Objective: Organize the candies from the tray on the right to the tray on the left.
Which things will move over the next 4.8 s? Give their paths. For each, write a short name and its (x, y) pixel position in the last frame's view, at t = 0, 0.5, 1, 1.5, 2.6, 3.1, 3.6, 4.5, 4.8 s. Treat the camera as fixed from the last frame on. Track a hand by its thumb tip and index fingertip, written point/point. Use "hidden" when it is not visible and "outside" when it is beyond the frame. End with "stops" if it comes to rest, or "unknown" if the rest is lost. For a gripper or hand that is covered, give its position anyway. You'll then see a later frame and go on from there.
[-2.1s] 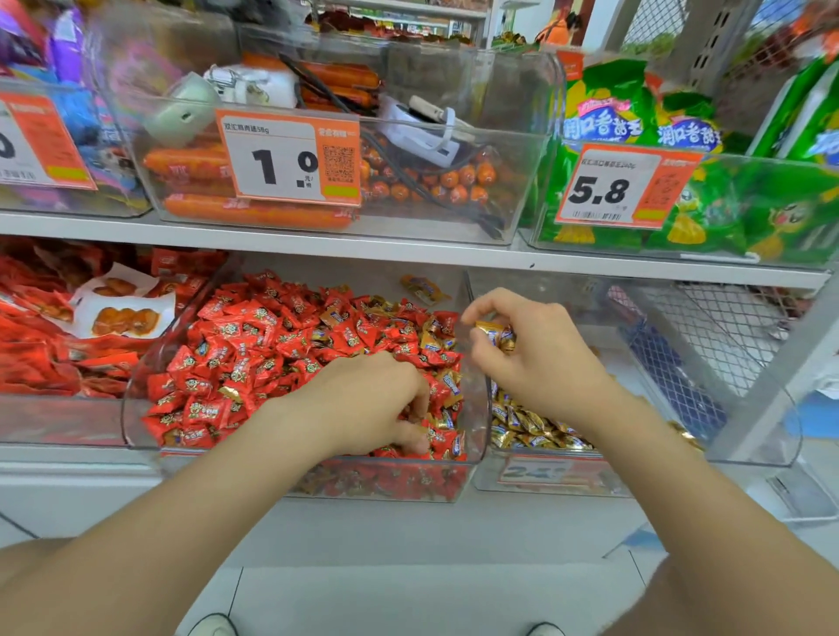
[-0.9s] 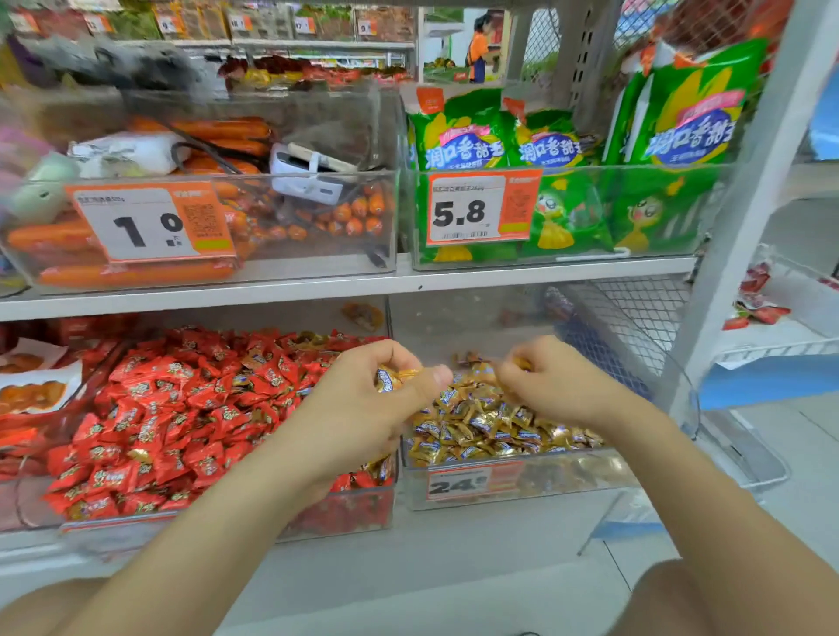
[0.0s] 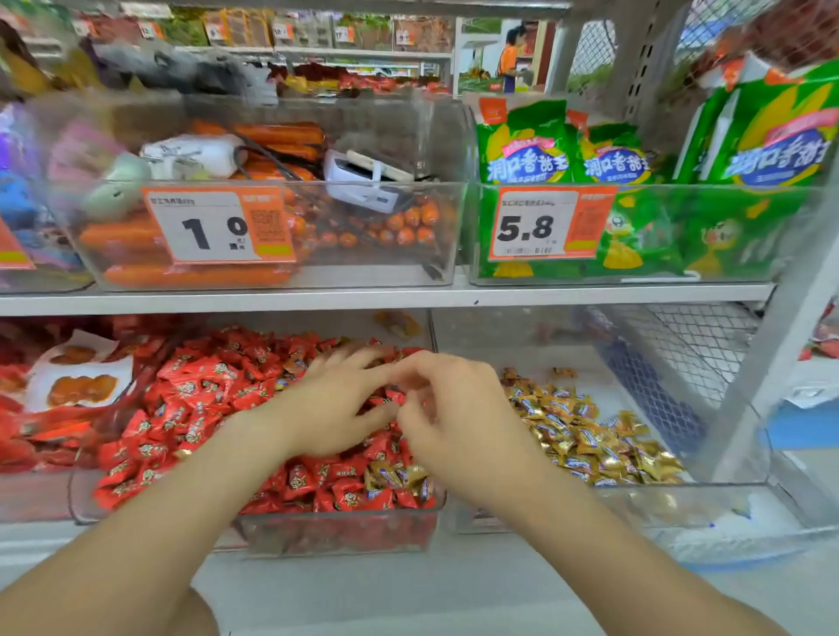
scoop of mixed red and gold candies: hidden (328, 386) (341, 375) (320, 415) hidden hidden hidden hidden hidden
handful of gold-wrapped candies: hidden hidden hidden hidden (356, 351) (397, 390) (385, 396) (365, 408) (391, 376)
left hand: (396, 403)/(404, 375) (338, 428)/(307, 386) (351, 434)/(328, 353) (314, 445)/(315, 366) (282, 365)/(290, 394) (332, 429)/(349, 415) (320, 419)/(301, 432) (287, 418)/(298, 413) (330, 450)/(330, 425)
right hand: (414, 401)/(385, 386) (342, 388)/(375, 388) (350, 365)/(346, 371) (359, 429)/(323, 379) (381, 335)/(377, 367) (388, 374)/(370, 362) (328, 432)/(358, 433) (337, 419)/(342, 428) (370, 372)/(393, 403)

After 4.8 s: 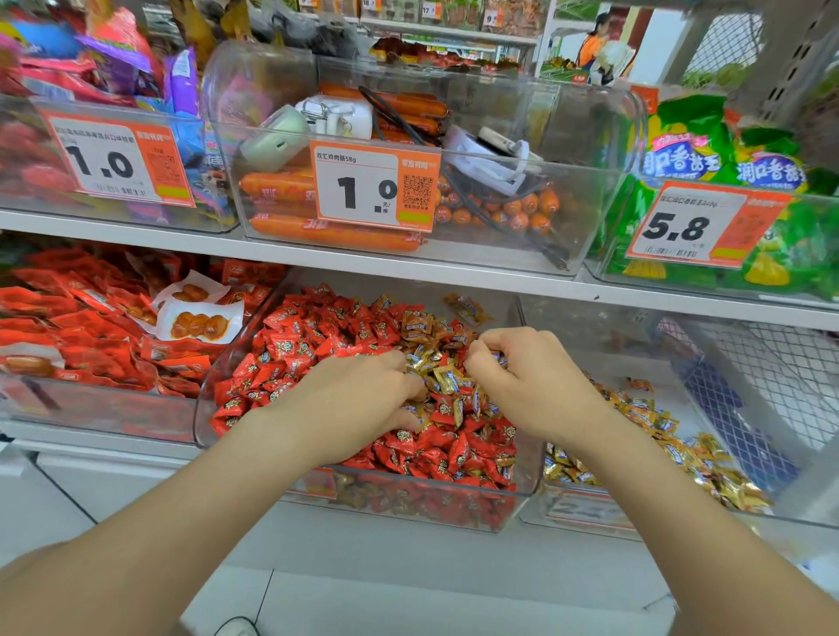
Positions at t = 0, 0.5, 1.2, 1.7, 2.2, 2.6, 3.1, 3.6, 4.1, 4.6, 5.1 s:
handful of gold-wrapped candies: (498, 358) (490, 360) (479, 363) (457, 360) (438, 358) (474, 340) (512, 349) (505, 349) (510, 353) (558, 362) hidden
handful of gold-wrapped candies: hidden (413, 408) (398, 381) (384, 334) (392, 337) (399, 339) (407, 342) (389, 345) (416, 395) (449, 363) (661, 409)
left hand: (424, 420)/(419, 396) (420, 430)/(408, 404) (430, 396)/(407, 382) (420, 323)/(386, 359) (410, 368)/(413, 351) (418, 366)/(409, 350) (426, 346)/(425, 355) (429, 335)/(403, 348) (446, 424)/(420, 408) (478, 370)/(459, 373) (676, 414)/(653, 407)
right hand: (477, 351)/(499, 385) (450, 387)/(460, 392) (451, 358)/(476, 373) (415, 377)/(434, 372) (430, 365)/(458, 378) (458, 340)/(466, 357) (498, 346)/(488, 361) (488, 346)/(492, 373) (494, 350)/(493, 372) (545, 354)/(535, 369) (690, 410)/(669, 398)

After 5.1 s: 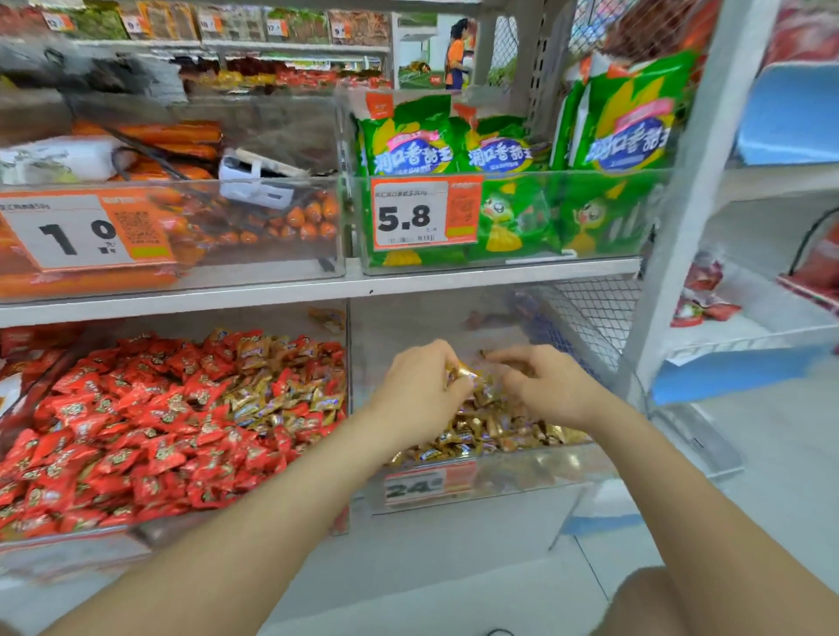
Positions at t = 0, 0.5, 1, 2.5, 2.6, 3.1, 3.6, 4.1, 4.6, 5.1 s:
handful of gold-wrapped candies: hidden hidden hidden (235, 375) (224, 356) (200, 383) (194, 376) (189, 368) (183, 360) (172, 379)
handful of gold-wrapped candies: hidden hidden hidden hidden hidden hidden (266, 394) (266, 384) (266, 373) (265, 361)
left hand: (473, 378)/(458, 377) (375, 361)/(346, 394) (283, 421)/(273, 392) (246, 378)/(247, 381) (231, 360)/(235, 350) (178, 352)/(202, 375) (227, 377)/(221, 377) (247, 425)/(239, 403) (202, 353)/(183, 385) (209, 366)/(214, 381)
right hand: (497, 370)/(485, 363) (439, 376)/(415, 384) (318, 413)/(308, 392) (281, 356)/(273, 362) (259, 374)/(265, 383) (247, 423)/(264, 402) (251, 375)/(284, 397) (269, 392)/(291, 398) (275, 414)/(272, 413) (264, 362)/(257, 382)

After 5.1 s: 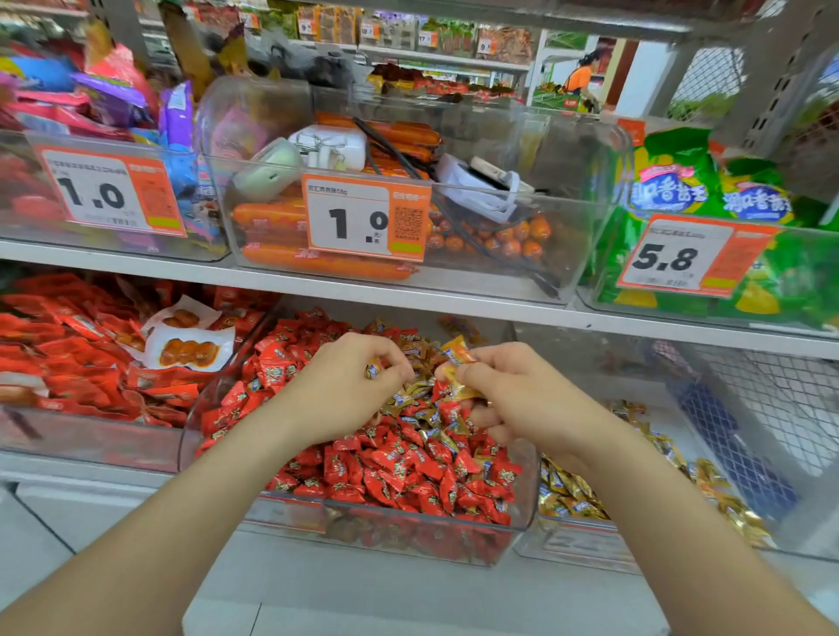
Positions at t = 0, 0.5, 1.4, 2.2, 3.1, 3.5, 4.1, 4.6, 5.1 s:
handful of gold-wrapped candies: (375, 368) (601, 437) hidden hidden hidden hidden hidden hidden hidden
handful of gold-wrapped candies: (458, 371) (657, 459) hidden hidden hidden hidden hidden hidden hidden
scoop of red-wrapped candies: hidden hidden hidden (388, 358) (352, 437) (365, 422) hidden hidden hidden
left hand: (408, 364)/(410, 380) (669, 454)/(636, 465) (408, 372)/(391, 371) (390, 414)/(367, 363) (342, 495)/(368, 377) (354, 465)/(375, 367) (382, 456)/(358, 423) (357, 488)/(355, 467) (384, 435)/(367, 392)
right hand: (458, 372)/(444, 389) (656, 472)/(615, 448) (484, 405)/(454, 381) (421, 383)/(407, 366) (360, 492)/(331, 424) (397, 475)/(371, 405) (442, 413)/(411, 379) (454, 403)/(420, 389) (415, 400)/(405, 368)

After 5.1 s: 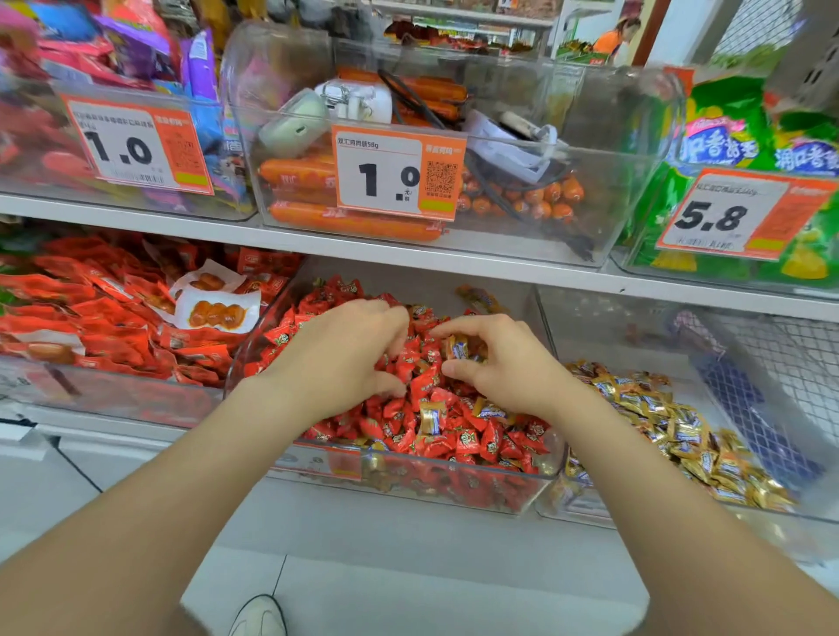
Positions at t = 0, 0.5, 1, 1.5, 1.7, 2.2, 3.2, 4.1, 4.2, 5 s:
handful of gold-wrapped candies: (461, 348) (486, 364) (502, 357) (540, 379) (548, 426) hidden hidden (507, 353) (509, 344) (476, 363)
handful of gold-wrapped candies: hidden (430, 417) (428, 388) (483, 410) hidden hidden hidden (443, 360) (443, 355) (428, 342)
left hand: (410, 397)/(394, 355) (429, 428)/(418, 415) (431, 397)/(430, 384) (497, 429)/(494, 400) (486, 396)/(463, 407) (420, 367)/(439, 388) (482, 355)/(469, 361) (463, 382)/(442, 356) (454, 372)/(436, 359) (456, 362)/(465, 334)
right hand: (440, 365)/(430, 333) (493, 348)/(476, 340) (476, 321)/(472, 323) (504, 388)/(506, 402) (531, 452)/(506, 443) (562, 455)/(523, 459) (521, 349)/(500, 340) (492, 344)/(523, 371) (486, 327)/(523, 362) (454, 392)/(476, 351)

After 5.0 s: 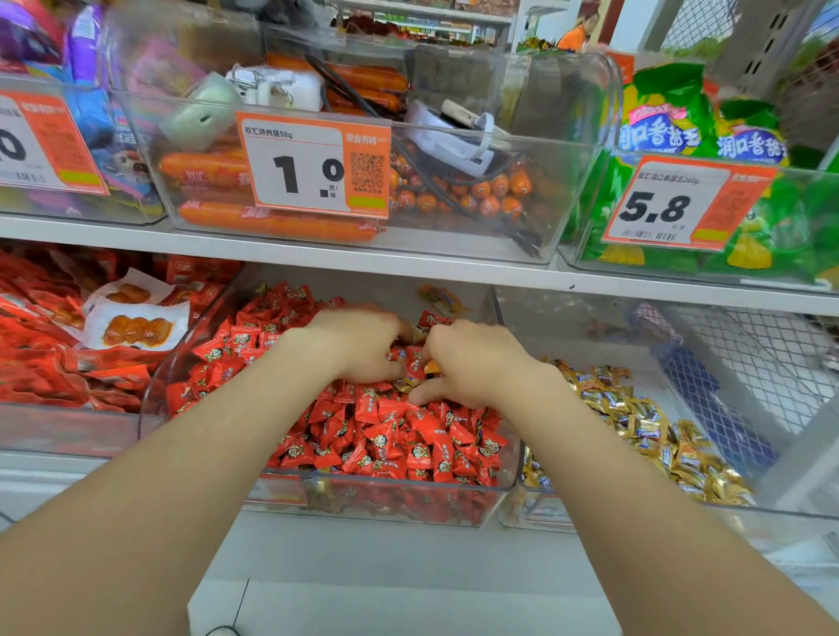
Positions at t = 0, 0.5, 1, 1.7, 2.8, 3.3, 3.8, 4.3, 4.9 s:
handful of gold-wrapped candies: (431, 368) (410, 367) (442, 330) (450, 318) (389, 358) (495, 350) (618, 424) hidden hidden
handful of gold-wrapped candies: (379, 348) (371, 340) (335, 327) (389, 366) (349, 357) (377, 344) (627, 412) hidden hidden
left hand: (411, 368)/(421, 337) (376, 345)/(373, 332) (361, 316)/(317, 345) (406, 384)/(391, 345) (373, 382)/(366, 361) (396, 337)/(387, 350) (653, 414)/(642, 419) (625, 422)/(626, 420) (254, 436)/(238, 398)
right hand: (408, 401)/(433, 355) (384, 385)/(426, 387) (425, 330)/(459, 355) (438, 319)/(455, 351) (377, 364)/(387, 360) (477, 323)/(473, 361) (601, 453)/(597, 431) (655, 403)/(626, 393) (326, 463)/(281, 411)

